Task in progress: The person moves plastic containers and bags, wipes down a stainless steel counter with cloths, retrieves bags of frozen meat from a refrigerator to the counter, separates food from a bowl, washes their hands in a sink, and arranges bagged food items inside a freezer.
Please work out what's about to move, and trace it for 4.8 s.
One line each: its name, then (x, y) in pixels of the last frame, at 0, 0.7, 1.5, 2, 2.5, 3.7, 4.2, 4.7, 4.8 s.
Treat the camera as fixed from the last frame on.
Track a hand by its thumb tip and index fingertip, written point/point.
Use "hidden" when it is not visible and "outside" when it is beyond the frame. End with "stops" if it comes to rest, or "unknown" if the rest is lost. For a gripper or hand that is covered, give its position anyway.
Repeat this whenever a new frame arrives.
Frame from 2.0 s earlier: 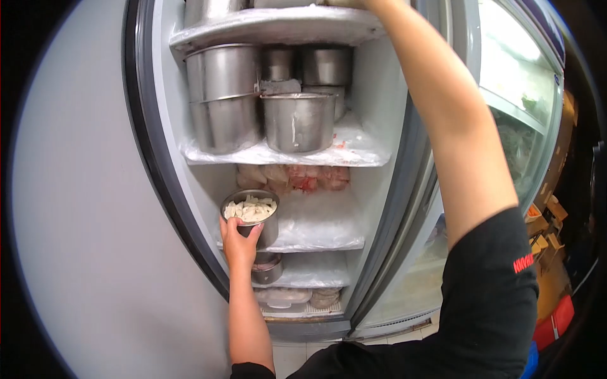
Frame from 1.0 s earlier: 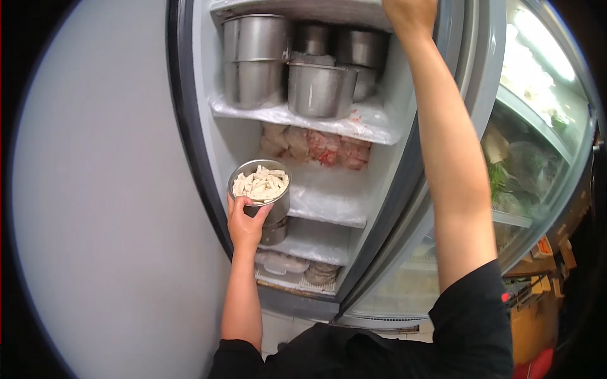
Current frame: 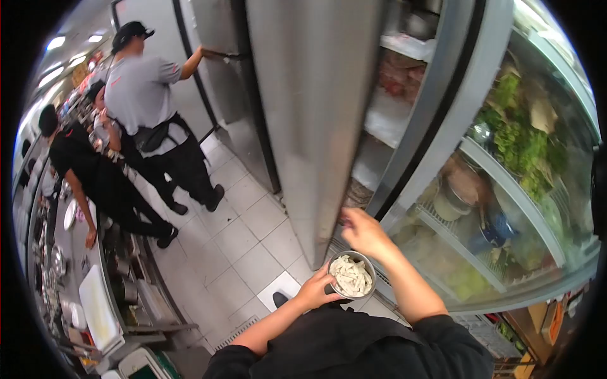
steel pot full of white food strips: (351, 276) (207, 247) (188, 186) (193, 180) (191, 149) (140, 148) (133, 159) stops
tall grey refrigerator door: (308, 123) (354, 102) stops
left hand: (340, 295)/(332, 284) (218, 266)/(206, 264) (194, 199)/(184, 198) (193, 210)/(183, 211) (179, 218)/(179, 226) (145, 194)/(145, 200) (130, 162)/(133, 165) (109, 190)/(113, 195) (110, 192)/(113, 197)
right hand: (347, 231)/(342, 212) (340, 207)/(338, 208) (199, 175)/(203, 180) (202, 168)/(206, 171) (200, 142)/(202, 144) (146, 142)/(149, 142) (138, 153)/(140, 153) stops

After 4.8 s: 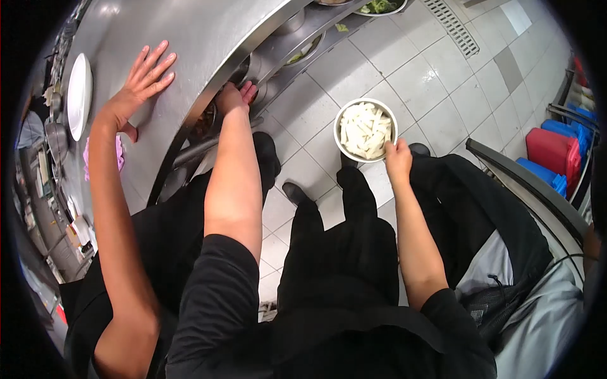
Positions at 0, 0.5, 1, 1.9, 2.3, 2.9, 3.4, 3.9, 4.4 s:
steel pot full of white food strips: (365, 131) (244, 84) hidden hidden (229, 77) hidden hidden hidden hidden
nearly empty steel pot: (243, 72) (285, 164) (267, 160) (273, 167) (278, 178) (237, 202) (239, 244) (223, 300) (211, 329)
handful of white food strips: hidden (277, 162) (263, 159) (268, 165) (273, 177) hidden hidden hidden hidden
left hand: (230, 82)/(230, 88) (273, 181)/(272, 180) (260, 175)/(260, 176) (268, 183)/(262, 180) (264, 187)/(257, 180) (232, 214)/(232, 211) (235, 251)/(235, 248) (231, 304)/(234, 300) (222, 330)/(223, 326)
right hand: (388, 141)/(392, 148) (265, 63)/(271, 60) (262, 135)/(267, 129) (261, 150)/(261, 147) (265, 164)/(263, 162) (199, 85)/(198, 75) (197, 96)/(202, 76) (251, 238)/(244, 228) (203, 317)/(204, 310)

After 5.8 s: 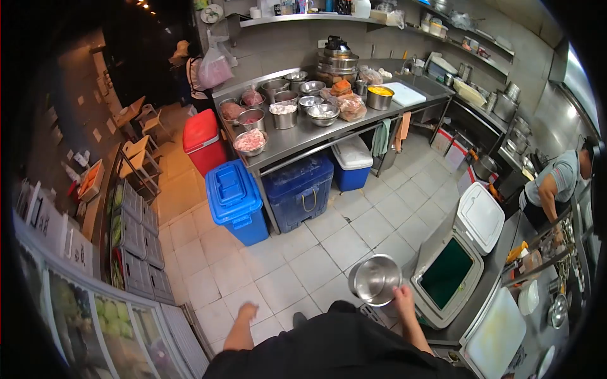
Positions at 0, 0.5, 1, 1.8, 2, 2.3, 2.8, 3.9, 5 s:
nearly empty steel pot: (376, 280) (412, 185) (420, 147) (456, 137) (457, 110) (443, 82) (422, 104) stops
left hand: (260, 307)/(256, 312) (298, 244)/(296, 248) (333, 201)/(330, 204) (424, 115)/(423, 117) (429, 104)/(428, 106) (428, 92)/(428, 94) (425, 83)/(424, 84) (411, 70)/(414, 71) (412, 71)/(413, 73)
right hand: (395, 288)/(396, 295) (428, 185)/(429, 192) (430, 147)/(431, 151) (460, 137)/(459, 138) (462, 111)/(461, 112) (449, 85)/(449, 87) (424, 99)/(424, 100) (410, 69)/(410, 70) (410, 72)/(409, 73)

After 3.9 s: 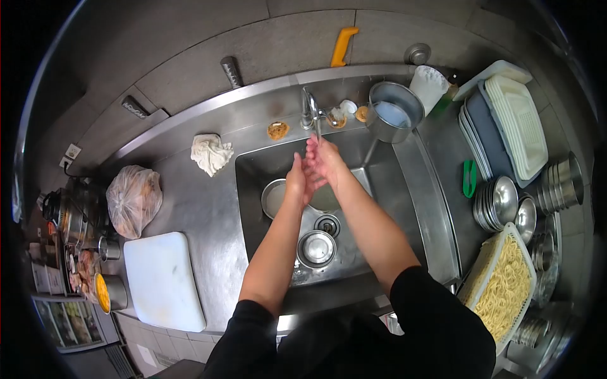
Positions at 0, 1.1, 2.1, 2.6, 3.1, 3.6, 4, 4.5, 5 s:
left hand: (299, 155)/(312, 160) (320, 149)/(321, 158) (293, 265)/(293, 265) (242, 313)/(242, 305) (188, 373)/(187, 369) outside outside outside (142, 359)/(145, 359)
right hand: (314, 137)/(310, 142) (321, 145)/(310, 150) (283, 245)/(280, 248) (232, 289)/(233, 288) (184, 300)/(199, 301) (144, 352)/(138, 352) (126, 341)/(127, 341) (115, 314)/(116, 314) (100, 320)/(101, 320)

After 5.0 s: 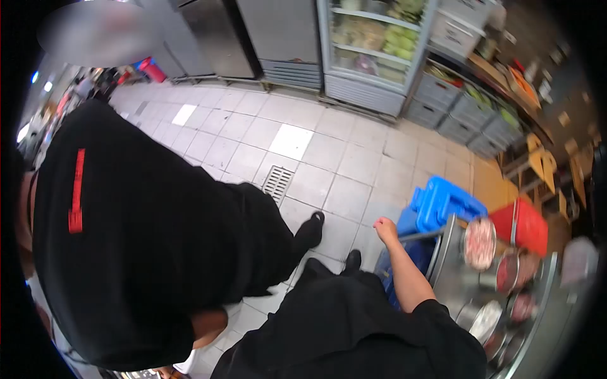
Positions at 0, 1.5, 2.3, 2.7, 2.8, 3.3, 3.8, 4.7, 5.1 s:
left hand: (271, 301)/(271, 302) (248, 138)/(252, 141) (183, 120)/(185, 123) (187, 116)/(189, 119) (188, 116)/(190, 119) (173, 107)/(175, 108) (154, 93)/(154, 96) outside/(177, 2) (164, 9)/(165, 11)
right hand: (376, 225)/(375, 220) (265, 69)/(265, 71) (231, 70)/(233, 71) (207, 68)/(208, 69) (204, 67)/(205, 67) (194, 64)/(195, 64) (192, 64)/(192, 65) (206, 54)/(207, 55) (179, 16)/(183, 13)

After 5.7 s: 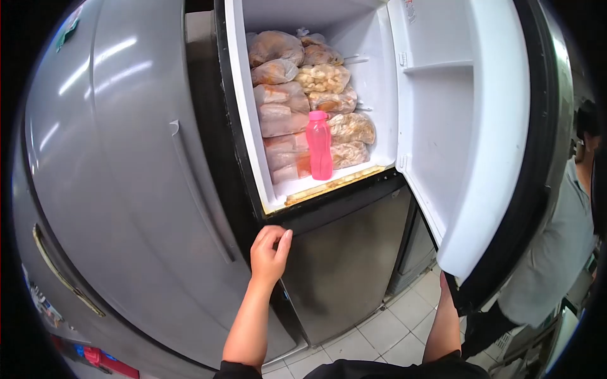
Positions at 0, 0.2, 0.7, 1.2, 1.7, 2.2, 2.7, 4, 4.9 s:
steel upper freezer door with white lining: (465, 133) (476, 128) (476, 128) (478, 130) (481, 131) (481, 135) (474, 129) stops
left hand: (290, 233)/(285, 237) (310, 217)/(302, 209) (310, 214)/(301, 206) (309, 215)/(301, 207) (309, 214)/(302, 207) (309, 212)/(302, 206) (308, 212)/(301, 207) (321, 128)/(316, 115) (314, 81)/(325, 73)
right hand: (457, 248)/(456, 239) (429, 246)/(423, 238) (462, 227)/(441, 219) (468, 220)/(459, 216) (474, 214)/(466, 208) (476, 212)/(466, 205) (439, 212)/(432, 206) (329, 83)/(341, 72) (320, 112)/(321, 90)

